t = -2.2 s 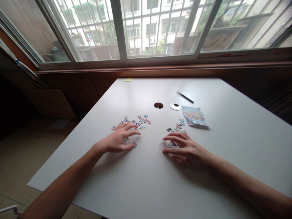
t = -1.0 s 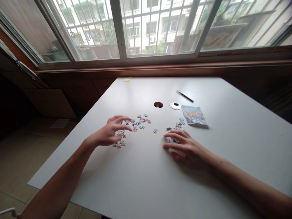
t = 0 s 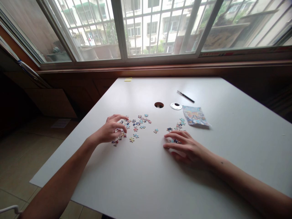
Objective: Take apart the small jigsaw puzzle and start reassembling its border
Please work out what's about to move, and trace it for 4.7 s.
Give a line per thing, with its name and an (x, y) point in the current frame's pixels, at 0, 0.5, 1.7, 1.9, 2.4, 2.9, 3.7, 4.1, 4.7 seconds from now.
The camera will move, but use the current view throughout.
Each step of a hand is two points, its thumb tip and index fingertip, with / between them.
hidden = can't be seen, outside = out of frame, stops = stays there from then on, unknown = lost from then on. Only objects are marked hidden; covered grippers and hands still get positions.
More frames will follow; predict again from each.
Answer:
brown-green puzzle piece: (115, 144) (115, 144) (115, 144) (115, 144) (115, 144) (151, 158) hidden hidden hidden
blue-purple puzzle piece: hidden hidden hidden hidden hidden (113, 141) (112, 142) (145, 161) (161, 148)
left hand: (121, 131)/(126, 135) (120, 133)/(126, 136) (118, 135)/(128, 130) (115, 141)/(126, 131) (129, 141)/(132, 141) (140, 177)/(153, 162) (114, 139)/(119, 130) (141, 157)/(147, 134) (111, 133)/(117, 124)
right hand: (174, 152)/(165, 148) (174, 152)/(165, 147) (174, 152)/(165, 147) (174, 152)/(165, 147) (174, 152)/(165, 147) (173, 152)/(165, 147) (176, 146)/(170, 145) (176, 147)/(168, 142) (172, 159)/(163, 154)

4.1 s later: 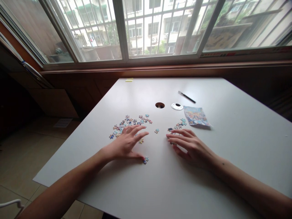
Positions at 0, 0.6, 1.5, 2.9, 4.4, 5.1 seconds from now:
blue-purple puzzle piece: (146, 160) (162, 148) hidden hidden hidden hidden
teal puzzle piece: hidden hidden (117, 129) (141, 153) (170, 153) hidden
left hand: (142, 157)/(147, 134) (112, 133)/(118, 124) (118, 129)/(120, 126) (139, 156)/(140, 159) (123, 130)/(125, 132) (114, 126)/(115, 125)
right hand: (176, 146)/(168, 142) (172, 158)/(163, 154) (173, 154)/(166, 148) (172, 151)/(166, 148) stops

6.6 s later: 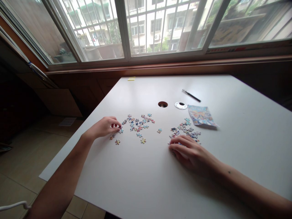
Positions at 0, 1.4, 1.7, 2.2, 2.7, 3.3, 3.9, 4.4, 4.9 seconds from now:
left hand: (121, 128)/(121, 129) (128, 139)/(135, 144) (120, 127)/(124, 133) (125, 123)/(125, 123) (119, 122)/(120, 122) (122, 128)/(127, 134) (120, 127)/(129, 127) (121, 124)/(129, 118) (127, 134)/(134, 136)

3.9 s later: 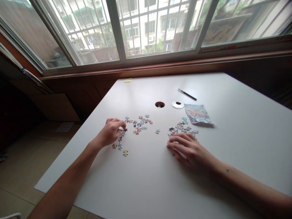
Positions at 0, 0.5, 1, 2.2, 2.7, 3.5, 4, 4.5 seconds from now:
grey-green puzzle piece: hidden (135, 122) (135, 122) (135, 122) (135, 122) (135, 122) (152, 137) hidden
left hand: (117, 130)/(127, 129) (119, 127)/(126, 121) (125, 137)/(132, 139) (127, 136)/(136, 138) (131, 136)/(139, 133) (125, 129)/(134, 122) (139, 144)/(152, 138) (131, 135)/(133, 137)
right hand: (176, 151)/(168, 148) (175, 151)/(168, 148) (175, 150)/(168, 149) (174, 164)/(161, 156) (173, 156)/(167, 155) (173, 153)/(168, 152) (174, 153)/(167, 150) (173, 159)/(162, 150)

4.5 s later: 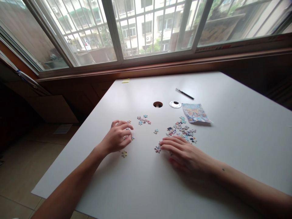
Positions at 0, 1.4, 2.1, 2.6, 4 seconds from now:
left hand: (129, 136)/(132, 138) (134, 121)/(142, 120) (139, 123)/(148, 123) (108, 124)/(111, 124) (114, 144)/(117, 124)

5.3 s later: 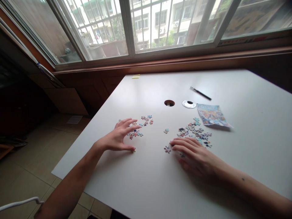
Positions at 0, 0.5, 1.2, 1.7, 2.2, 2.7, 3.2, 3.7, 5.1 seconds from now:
yellow puzzle piece: (133, 150) (125, 147) stops
left hand: (131, 148)/(138, 127) (130, 142)/(135, 125) (119, 130)/(126, 126) (122, 128)/(130, 122) (123, 129)/(131, 129) (125, 137)/(136, 136) (125, 132)/(135, 131) (131, 132)/(139, 128) (127, 141)/(128, 122)

